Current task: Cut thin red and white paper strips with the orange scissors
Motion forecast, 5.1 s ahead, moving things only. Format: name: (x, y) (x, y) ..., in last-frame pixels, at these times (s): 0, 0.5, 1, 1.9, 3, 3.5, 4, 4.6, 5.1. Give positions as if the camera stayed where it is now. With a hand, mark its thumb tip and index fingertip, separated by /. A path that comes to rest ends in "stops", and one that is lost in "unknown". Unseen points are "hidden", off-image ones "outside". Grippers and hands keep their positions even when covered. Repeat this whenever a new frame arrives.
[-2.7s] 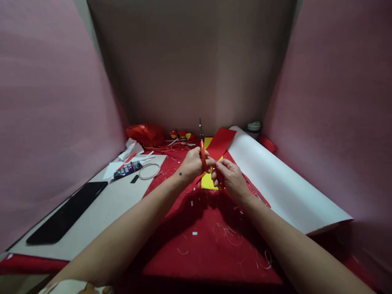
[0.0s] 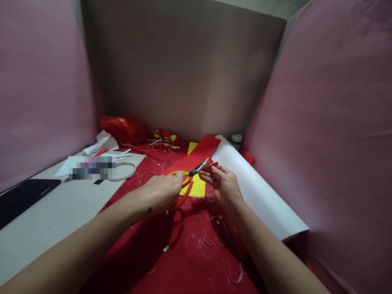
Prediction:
orange-handled scissors: (189, 176) (189, 179) (190, 180) (190, 181) (181, 160) (179, 161) (178, 162) (180, 163) (186, 179)
thin red and white paper strip: (208, 167) (207, 169) (209, 170) (207, 172) (200, 171) (204, 171) (202, 172) (204, 171) (211, 170)
left hand: (183, 189)/(179, 187) (182, 192)/(179, 189) (181, 193)/(179, 189) (182, 194)/(180, 193) (187, 179)/(183, 171) (185, 180)/(182, 171) (184, 179)/(180, 171) (173, 176)/(172, 174) (182, 187)/(176, 186)
right hand: (211, 167)/(216, 168) (209, 170)/(212, 170) (209, 170)/(212, 170) (205, 173)/(207, 172) (212, 167)/(216, 169) (207, 170)/(209, 171) (204, 173)/(205, 174) (207, 171)/(210, 173) (205, 174)/(205, 172)

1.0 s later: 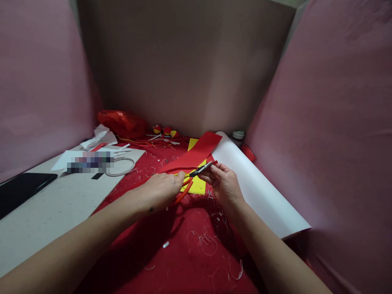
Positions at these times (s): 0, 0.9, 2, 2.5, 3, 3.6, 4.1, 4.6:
orange-handled scissors: (190, 176) (190, 178) (182, 156) (179, 157) (179, 157) (180, 159) (187, 175) (186, 176)
thin red and white paper strip: (210, 167) (208, 168) (202, 167) (205, 167) (203, 168) (205, 167) (212, 166) (212, 166)
left hand: (181, 189)/(180, 185) (182, 191)/(180, 190) (187, 175)/(183, 167) (186, 176)/(183, 167) (184, 175)/(181, 167) (173, 172)/(172, 169) (182, 184)/(176, 183) (182, 185)/(175, 184)
right hand: (210, 166)/(214, 167) (206, 169)/(208, 168) (214, 164)/(217, 165) (209, 167)/(210, 168) (205, 169)/(206, 170) (208, 167)/(211, 169) (206, 170)/(206, 168) (206, 171)/(206, 169)

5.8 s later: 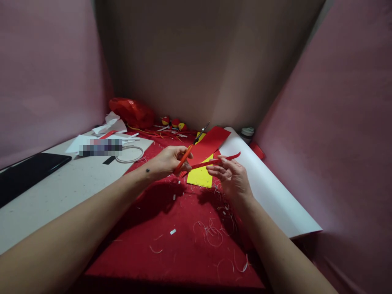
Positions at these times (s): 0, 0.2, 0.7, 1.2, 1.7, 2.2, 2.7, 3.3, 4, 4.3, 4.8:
orange-handled scissors: (189, 150) (192, 149) (186, 149) (181, 149) (176, 146) (176, 148) (175, 144) (197, 168) stops
thin red and white paper strip: (214, 162) (214, 163) (215, 161) (216, 160) (215, 160) (215, 160) (215, 161) (227, 159) stops
left hand: (191, 167)/(192, 160) (193, 169)/(193, 160) (186, 168)/(188, 160) (181, 167)/(180, 160) (176, 165)/(176, 159) (172, 166)/(176, 163) (173, 163)/(170, 160) (191, 179)/(184, 176) (191, 178)/(184, 175) (191, 177)/(184, 174) (188, 180)/(184, 179)
right hand: (221, 160)/(222, 159) (216, 162)/(217, 163) (223, 158)/(223, 158) (223, 157)/(228, 160) (226, 159)/(233, 160) (224, 160)/(231, 161) (222, 160)/(229, 161) (217, 163)/(221, 159) stops

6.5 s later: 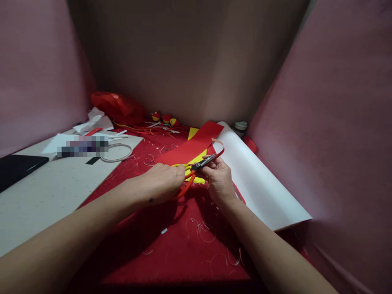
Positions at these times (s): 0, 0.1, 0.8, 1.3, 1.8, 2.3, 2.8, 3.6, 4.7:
orange-handled scissors: (192, 169) (192, 169) (193, 169) (183, 142) (178, 146) (177, 141) (178, 143) (167, 132) (173, 143)
thin red and white paper strip: (217, 155) (218, 155) (218, 154) (211, 158) (206, 156) (210, 152) (216, 155) (224, 150) (223, 157)
left hand: (182, 183)/(179, 180) (182, 184)/(179, 179) (184, 186)/(181, 182) (178, 161)/(177, 160) (180, 166)/(180, 160) (182, 167)/(180, 158) (185, 166)/(182, 157) (180, 154)/(176, 148) (178, 160)/(177, 155)
right hand: (199, 168)/(206, 158) (200, 168)/(206, 158) (199, 168)/(205, 159) (201, 164)/(208, 157) (219, 153)/(226, 148) (226, 149)/(231, 146) (221, 152)/(219, 150) (228, 146)/(226, 145) (203, 160)/(206, 161)

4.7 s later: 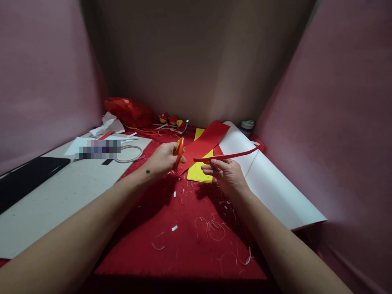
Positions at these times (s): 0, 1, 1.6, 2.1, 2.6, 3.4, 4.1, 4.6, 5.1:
orange-handled scissors: (181, 143) (192, 166) stops
left hand: (186, 160)/(185, 155) (186, 176)/(179, 174) (183, 174)/(177, 175) (182, 177)/(176, 177) (183, 179)/(179, 178) (182, 179)/(175, 178) (181, 175)/(177, 176) (185, 182)/(179, 179) (183, 177)/(180, 179)

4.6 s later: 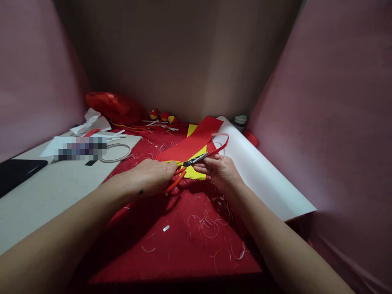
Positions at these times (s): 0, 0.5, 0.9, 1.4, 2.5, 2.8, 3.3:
orange-handled scissors: (183, 166) (184, 165) (183, 164) (183, 164) (174, 138) (177, 138) (161, 126)
thin red and white paper strip: (220, 149) (221, 148) (222, 147) (219, 149) (213, 151) (210, 151) (205, 149)
left hand: (176, 180)/(171, 178) (175, 176)/(171, 178) (174, 174)/(169, 177) (174, 174)/(170, 177) (176, 158)/(177, 153) (184, 162)/(183, 155) (174, 150)/(173, 144)
right hand: (203, 160)/(206, 158) (204, 159)/(208, 159) (209, 155)/(215, 155) (204, 157)/(205, 155) (204, 157)/(210, 158) (207, 154)/(214, 156) (213, 150)/(214, 150)

